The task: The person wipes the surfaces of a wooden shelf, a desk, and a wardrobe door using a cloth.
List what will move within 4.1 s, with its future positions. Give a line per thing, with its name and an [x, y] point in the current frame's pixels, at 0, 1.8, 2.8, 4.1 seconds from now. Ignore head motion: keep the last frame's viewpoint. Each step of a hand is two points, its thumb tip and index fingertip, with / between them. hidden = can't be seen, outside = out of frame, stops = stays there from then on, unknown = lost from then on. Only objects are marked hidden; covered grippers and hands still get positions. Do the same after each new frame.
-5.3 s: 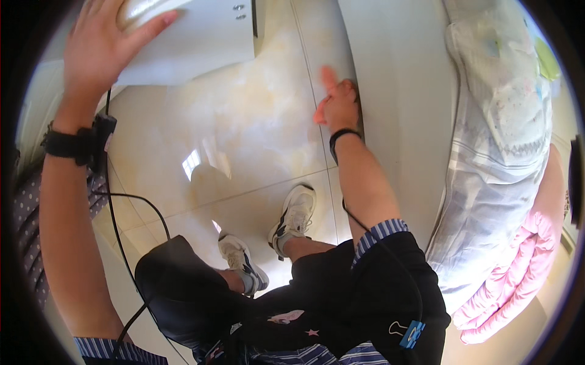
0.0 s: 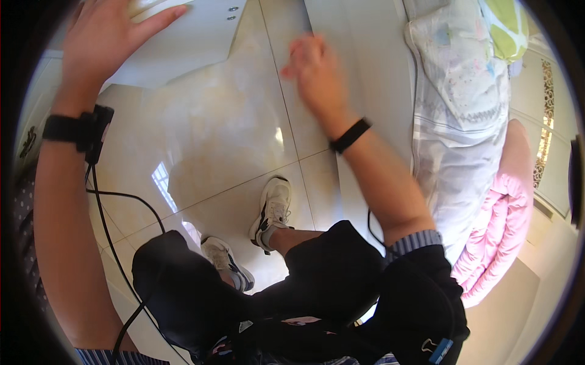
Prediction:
small pink cloth: [294, 60] [352, 176] [353, 188] [320, 177]
left hand: [170, 11]/outside [149, 14]/outside [154, 14]/outside [138, 23]/outside
right hand: [291, 65]/[298, 50] [360, 191]/[360, 174] [357, 192]/[359, 183] [351, 174]/[352, 131]

